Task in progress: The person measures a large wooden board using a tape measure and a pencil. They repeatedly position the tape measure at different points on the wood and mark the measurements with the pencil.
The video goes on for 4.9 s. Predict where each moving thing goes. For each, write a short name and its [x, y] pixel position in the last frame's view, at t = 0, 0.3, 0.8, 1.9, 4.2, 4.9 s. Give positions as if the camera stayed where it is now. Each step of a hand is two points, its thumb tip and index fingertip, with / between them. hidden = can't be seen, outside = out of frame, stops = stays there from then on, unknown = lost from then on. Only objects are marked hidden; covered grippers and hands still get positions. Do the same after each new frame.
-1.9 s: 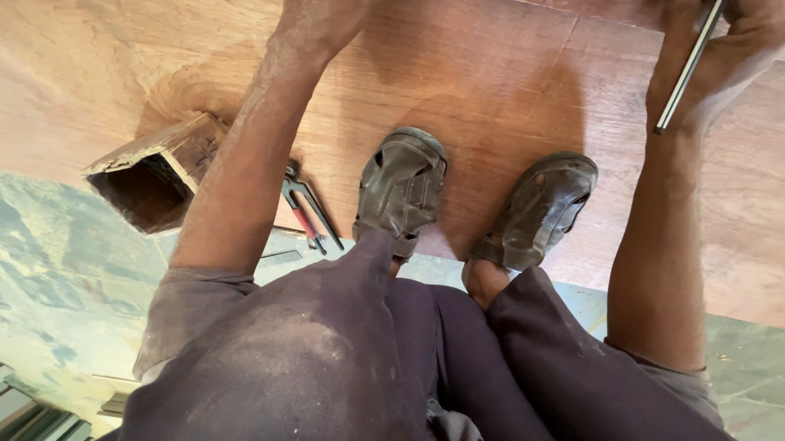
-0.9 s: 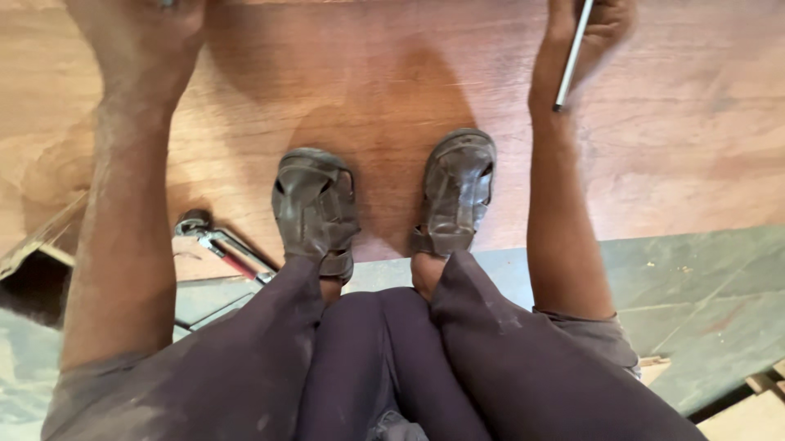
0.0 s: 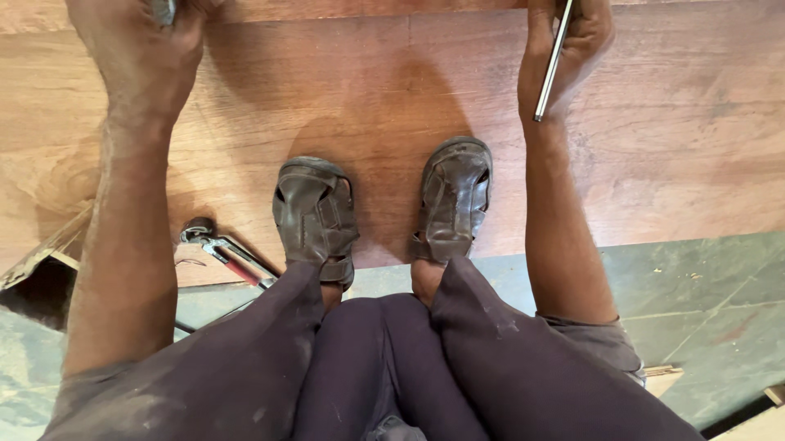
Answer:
metal tape measure: [163, 11] [73, 5] [106, 17] hidden [162, 26] [159, 4]
black and white striped pencil: [556, 55] [527, 68] [435, 67] [544, 75] [521, 61] [539, 89]
left hand: [182, 10]/[176, 22] outside/[93, 30] outside/[140, 11] unknown
right hand: outside/[539, 15] [524, 25]/[518, 16] [433, 48]/[435, 43] outside/[537, 12] outside/[519, 7] [532, 44]/[540, 22]

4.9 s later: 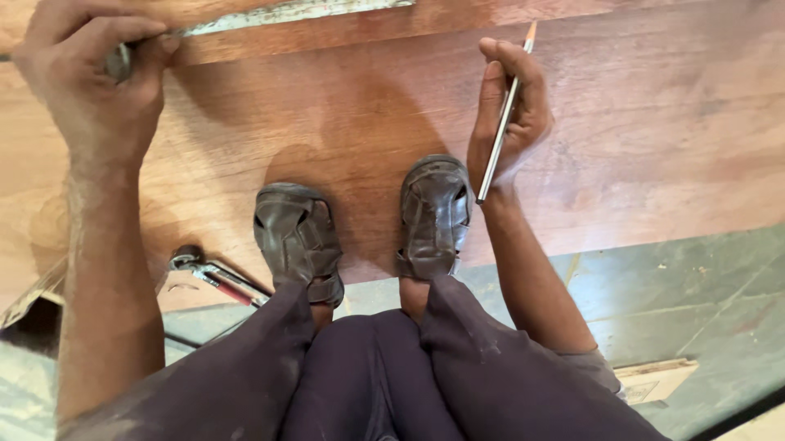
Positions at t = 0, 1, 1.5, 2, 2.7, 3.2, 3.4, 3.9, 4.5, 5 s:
metal tape measure: [120, 59] [133, 73] [153, 72] [177, 81] [340, 175] [275, 167] [261, 149] [179, 108] [90, 97] [64, 98]
black and white striped pencil: [507, 113] [444, 77] [451, 73] [485, 73] [383, 162] [440, 136] [425, 127] [447, 89] [433, 103] [302, 106]
right hand: [497, 69]/[502, 48] outside outside outside [338, 162]/[362, 107] [391, 106]/[420, 82] [380, 99]/[388, 83] [406, 51]/[410, 44] [418, 68]/[420, 67] [288, 86]/[280, 69]

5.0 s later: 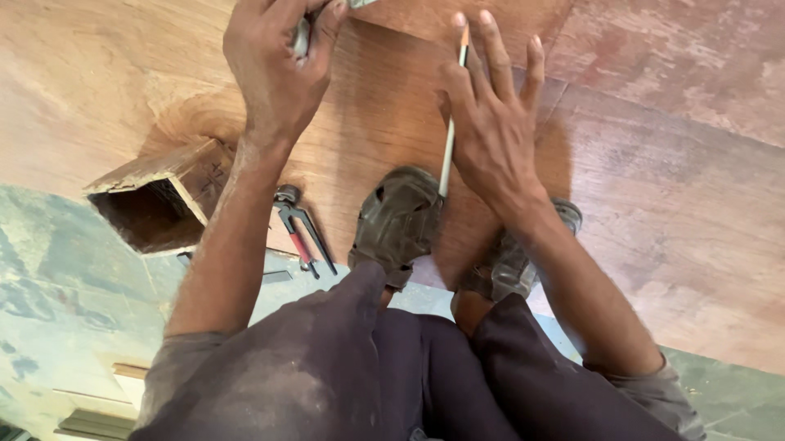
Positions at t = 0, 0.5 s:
metal tape measure: [300, 38] [309, 21]
left hand: [341, 8]/[328, 6] outside

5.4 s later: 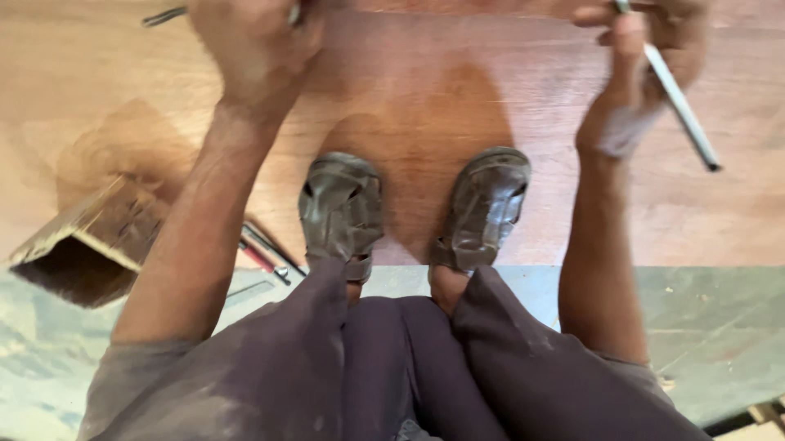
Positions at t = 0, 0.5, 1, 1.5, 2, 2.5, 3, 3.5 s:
black and white striped pencil: [665, 81] [607, 63] [603, 69] [609, 68] [562, 72] [588, 75] [498, 116] [408, 97]
left hand: outside/[307, 1] outside outside outside outside outside outside outside
right hand: [632, 23]/outside [563, 14]/[565, 3] [560, 14]/[564, 5] [569, 16]/[567, 4] outside outside [480, 75]/[480, 55] [399, 75]/[386, 51]

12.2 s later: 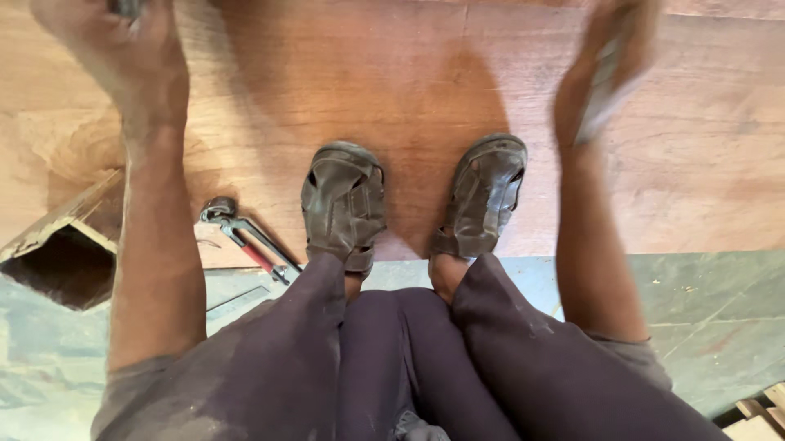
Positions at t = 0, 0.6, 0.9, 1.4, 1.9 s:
metal tape measure: [126, 6] [191, 12] [200, 6] outside [228, 21]
black and white striped pencil: [604, 74] [504, 53] [498, 54] [500, 150] [503, 200]
right hand: outside [483, 25]/[498, 13] [473, 25]/[493, 33] [473, 85]/[481, 102] [462, 145]/[461, 137]

